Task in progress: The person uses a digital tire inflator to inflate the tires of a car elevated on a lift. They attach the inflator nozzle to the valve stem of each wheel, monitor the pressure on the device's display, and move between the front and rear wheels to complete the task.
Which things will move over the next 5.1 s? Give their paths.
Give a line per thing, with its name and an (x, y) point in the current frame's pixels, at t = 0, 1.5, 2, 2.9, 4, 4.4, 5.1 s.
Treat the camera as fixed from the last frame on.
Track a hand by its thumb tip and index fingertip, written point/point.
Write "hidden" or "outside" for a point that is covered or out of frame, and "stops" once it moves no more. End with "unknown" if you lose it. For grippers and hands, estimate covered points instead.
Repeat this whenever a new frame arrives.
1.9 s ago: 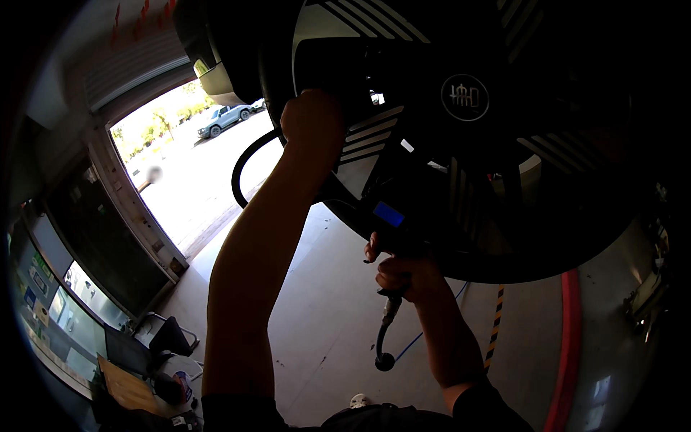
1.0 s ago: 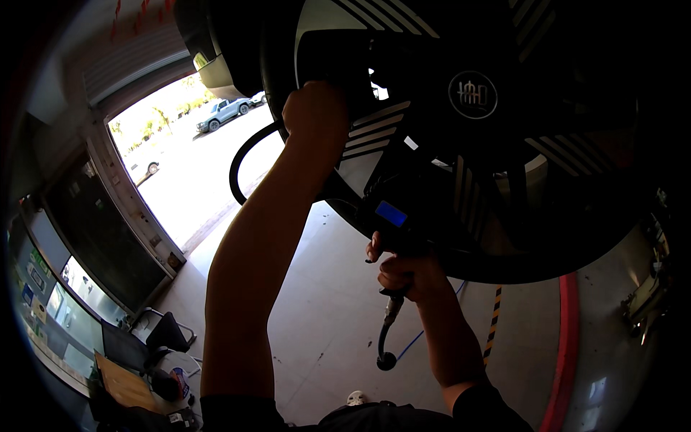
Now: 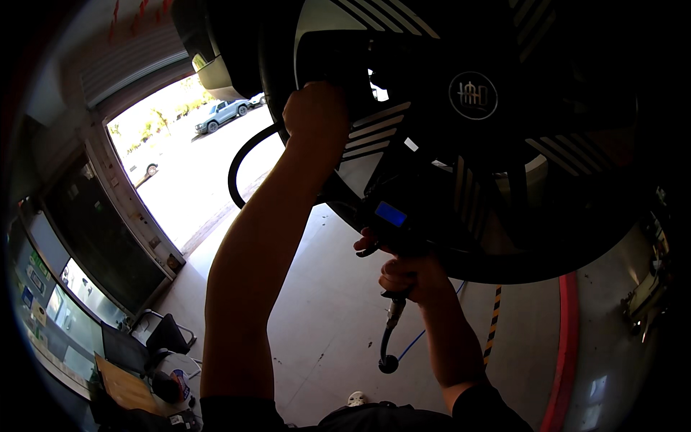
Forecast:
black digital tire inflator with hose: (395, 218) (410, 222) (418, 234) (415, 257) (413, 258) (406, 256) (409, 252)
left hand: (326, 105)/(323, 108) (341, 118)/(334, 108) (322, 102)/(312, 105) (332, 111)/(331, 113) (349, 104)/(349, 104) (354, 112)/(350, 105) (326, 106)/(324, 105)
right hand: (391, 272)/(370, 235) (460, 224)/(383, 234) (470, 234)/(393, 268) (456, 259)/(390, 261) (452, 265)/(394, 259) (443, 265)/(387, 261) (447, 255)/(387, 269)

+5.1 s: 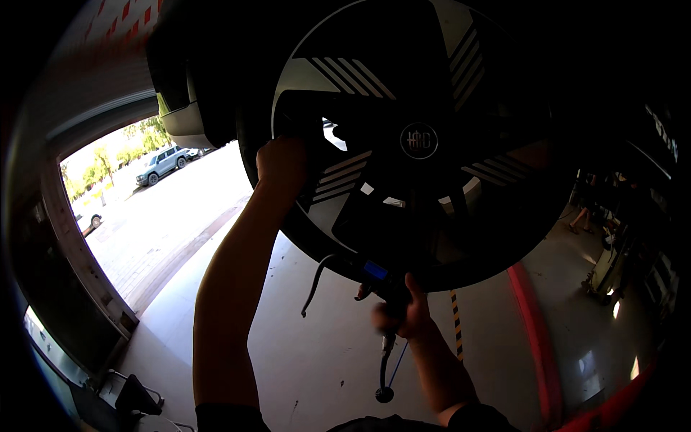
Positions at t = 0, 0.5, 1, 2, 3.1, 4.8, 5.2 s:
black digital tire inflator with hose: (379, 273) (369, 260) (363, 245) (361, 249) (319, 281) (289, 239) (314, 212)
left hand: (293, 155)/(290, 154) (299, 149)/(287, 160) (293, 156)/(284, 154) (299, 142)/(280, 142) (282, 230)/(277, 245) (250, 256)/(251, 258) (281, 235)/(282, 237)
right hand: (412, 269)/(362, 292) (404, 255)/(353, 281) (397, 240)/(348, 268) (396, 245)/(344, 272) (348, 277)/(313, 290) (283, 212)/(277, 224) (306, 184)/(301, 194)

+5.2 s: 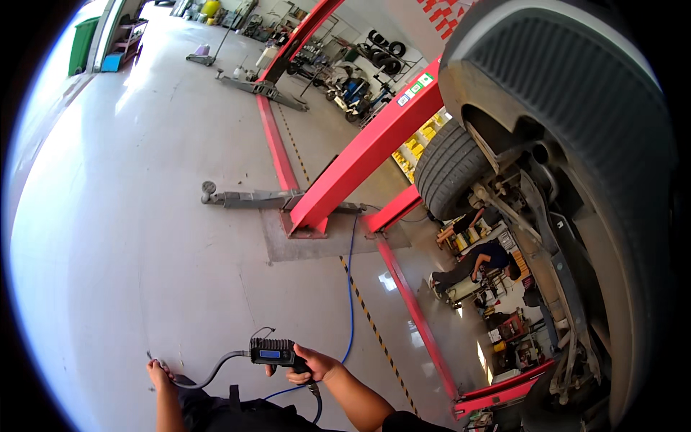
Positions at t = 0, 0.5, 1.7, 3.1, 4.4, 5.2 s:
black digital tire inflator with hose: (274, 353) (278, 266) (374, 224) (398, 172) (340, 102) (367, 125)
left hand: (155, 359)/(156, 357) (182, 227)/(180, 231) (341, 200)/(337, 198) (371, 152)/(370, 153) (343, 135)/(343, 139) (382, 156)/(381, 157)
right hand: (298, 343)/(266, 355) (299, 247)/(269, 251) (381, 228)/(368, 223) (404, 171)/(398, 171) (342, 99)/(341, 101) (369, 119)/(367, 127)

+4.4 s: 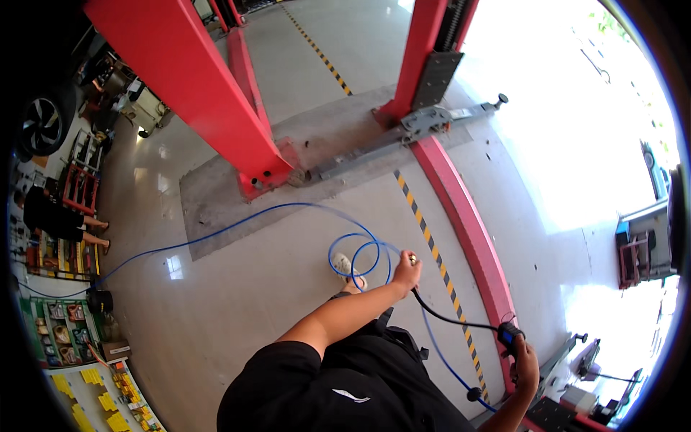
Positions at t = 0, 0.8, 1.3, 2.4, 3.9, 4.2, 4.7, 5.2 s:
black digital tire inflator with hose: (510, 336) (369, 323) (172, 280) (78, 145) (73, 108) (72, 110) (69, 115) (68, 117)
left hand: (421, 261)/(415, 256) (237, 299)/(239, 298) (140, 301)/(142, 300) (58, 140)/(59, 144) (48, 104)/(50, 110) (49, 103)/(51, 108) (50, 99)/(52, 103) (51, 97)/(52, 100)
right hand: (522, 334)/(509, 350) (387, 336)/(363, 325) (152, 287)/(172, 293) (75, 135)/(79, 147) (76, 97)/(72, 110) (75, 99)/(73, 113) (72, 105)/(71, 115) (70, 109)/(70, 117)

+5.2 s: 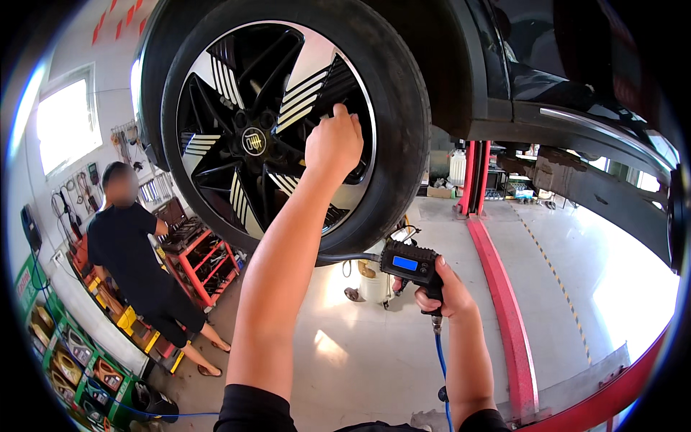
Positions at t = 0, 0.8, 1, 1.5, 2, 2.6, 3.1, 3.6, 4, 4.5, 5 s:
black digital tire inflator with hose: (409, 264) (408, 251) (406, 251) (382, 282) (432, 271) (432, 230) (428, 235) (417, 235) stops
left hand: (355, 117)/(341, 125) (349, 118)/(337, 137) (324, 111)/(318, 134) (236, 343)/(241, 338) (254, 293)/(269, 291) (332, 136)/(321, 135) (343, 129)/(332, 126) (353, 126)/(341, 126) stops
right hand: (442, 254)/(402, 260) (435, 237)/(399, 256) (434, 238)/(397, 254) (420, 266)/(390, 277) (468, 256)/(431, 271) (456, 220)/(417, 240) (462, 224)/(413, 248) (451, 226)/(403, 252) (448, 226)/(397, 251) (448, 227)/(404, 260) (449, 227)/(404, 256)

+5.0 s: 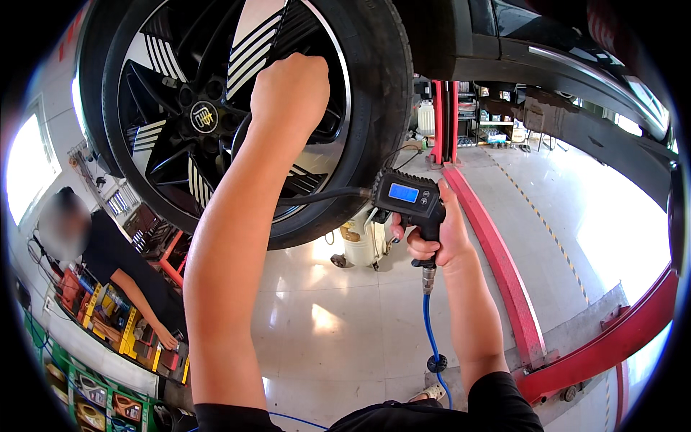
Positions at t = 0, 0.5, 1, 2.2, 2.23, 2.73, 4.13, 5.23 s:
black digital tire inflator with hose: (409, 195) (410, 196) (411, 196) (409, 206) (409, 206) (412, 200) (475, 223) (443, 230)
left hand: (319, 76)/(306, 82) (317, 78)/(309, 82) (317, 79)/(309, 81) (319, 79)/(309, 82) (319, 79)/(309, 82) (311, 82)/(308, 85) (309, 84)/(294, 87) (287, 88)/(271, 86)
right hand: (444, 177)/(398, 217) (445, 179)/(397, 210) (447, 178)/(401, 218) (449, 183)/(390, 208) (449, 183)/(391, 206) (453, 180)/(390, 201) (504, 210)/(462, 227) (464, 216)/(435, 231)

